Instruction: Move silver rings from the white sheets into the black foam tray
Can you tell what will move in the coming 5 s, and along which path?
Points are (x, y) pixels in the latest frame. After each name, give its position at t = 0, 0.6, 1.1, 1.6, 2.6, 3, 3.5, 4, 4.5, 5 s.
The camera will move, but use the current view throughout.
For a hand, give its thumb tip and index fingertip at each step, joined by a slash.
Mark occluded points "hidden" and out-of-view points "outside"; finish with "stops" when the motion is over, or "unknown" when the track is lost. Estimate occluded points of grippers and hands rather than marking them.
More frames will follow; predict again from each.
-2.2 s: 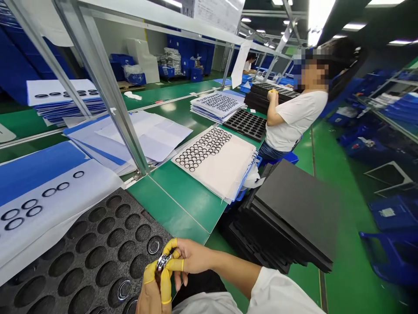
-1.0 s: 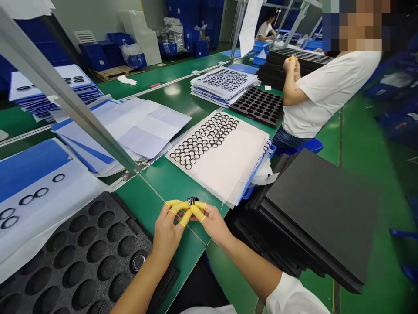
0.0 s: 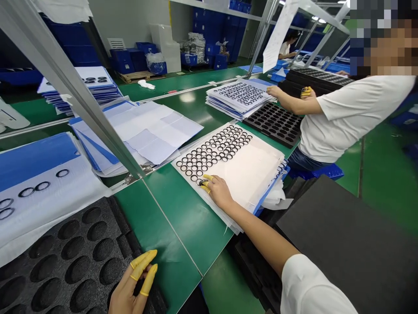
small stack of silver rings: (202, 182) (201, 183) (210, 176) (209, 176) (213, 176) (212, 175) (212, 175) (215, 174) (212, 173) (215, 170)
left hand: (149, 272)/(153, 255) (155, 268)/(161, 249) stops
right hand: (201, 186)/(200, 185) (204, 186)/(201, 188) (208, 179)/(205, 176) (210, 178)/(208, 178) (211, 181)/(209, 181) (209, 182)/(207, 183) (209, 182)/(206, 182) (213, 176)/(212, 174) (213, 176)/(212, 177) (215, 174)/(212, 172)

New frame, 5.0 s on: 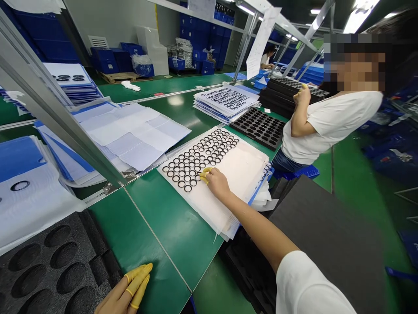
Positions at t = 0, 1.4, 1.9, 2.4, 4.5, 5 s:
right hand: (203, 177)/(200, 176) (203, 177)/(203, 174) (203, 181)/(203, 176) (207, 169)/(210, 165) (212, 160)/(215, 155) (211, 161)/(213, 156)

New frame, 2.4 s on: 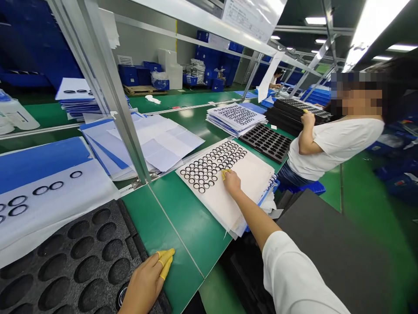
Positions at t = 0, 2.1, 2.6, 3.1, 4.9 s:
right hand: (219, 177)/(221, 173) (223, 169)/(225, 165) (221, 171)/(223, 166) (217, 175)/(217, 170) (216, 176)/(216, 171)

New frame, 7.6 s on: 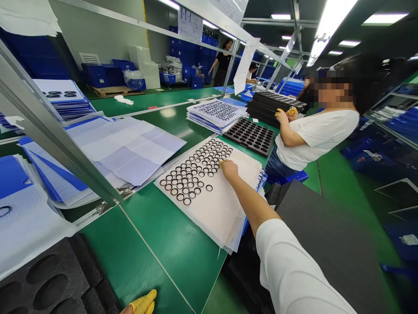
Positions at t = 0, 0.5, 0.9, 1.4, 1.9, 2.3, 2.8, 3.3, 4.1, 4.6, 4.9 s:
silver ring: (209, 188) (209, 188) (209, 188) (209, 180) (203, 184) (204, 183) (200, 188) (193, 191) hidden hidden hidden

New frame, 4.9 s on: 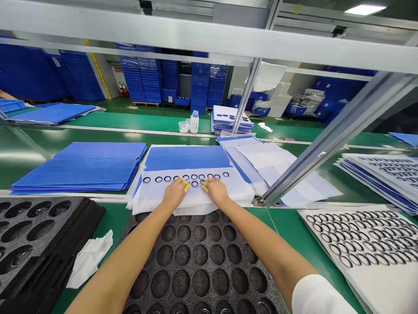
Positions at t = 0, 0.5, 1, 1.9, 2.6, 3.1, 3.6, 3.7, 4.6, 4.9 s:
stack of shiny silver rings: hidden (193, 181) (157, 177) (210, 264) outside outside outside outside outside outside
right hand: (200, 188)/(202, 184) (224, 179)/(227, 175) (218, 180)/(221, 176) (218, 249)/(213, 265) outside outside outside outside unknown

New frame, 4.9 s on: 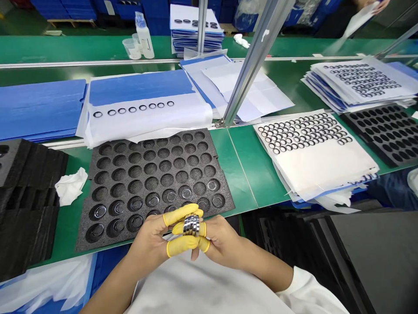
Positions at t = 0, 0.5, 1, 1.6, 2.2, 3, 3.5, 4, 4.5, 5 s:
stack of shiny silver rings: (191, 225) (191, 228) (191, 226) (189, 234) (193, 229) (188, 223) (191, 224) (191, 223) (193, 226) (195, 228)
left hand: (196, 239)/(199, 208) (195, 238)/(197, 211) (192, 238)/(195, 213) (188, 243)/(195, 218) (184, 244)/(190, 211) (184, 237)/(187, 204) (187, 238)/(189, 207) (191, 232)/(194, 202) (195, 237)/(198, 212) (199, 242)/(199, 213)
right hand: (187, 235)/(183, 250) (195, 258)/(181, 256) (190, 236)/(193, 253) (190, 242)/(177, 264) (186, 248)/(170, 259) (186, 241)/(165, 248) (188, 246)/(167, 251) (190, 236)/(191, 252) (200, 232)/(188, 252) (203, 234)/(191, 256)

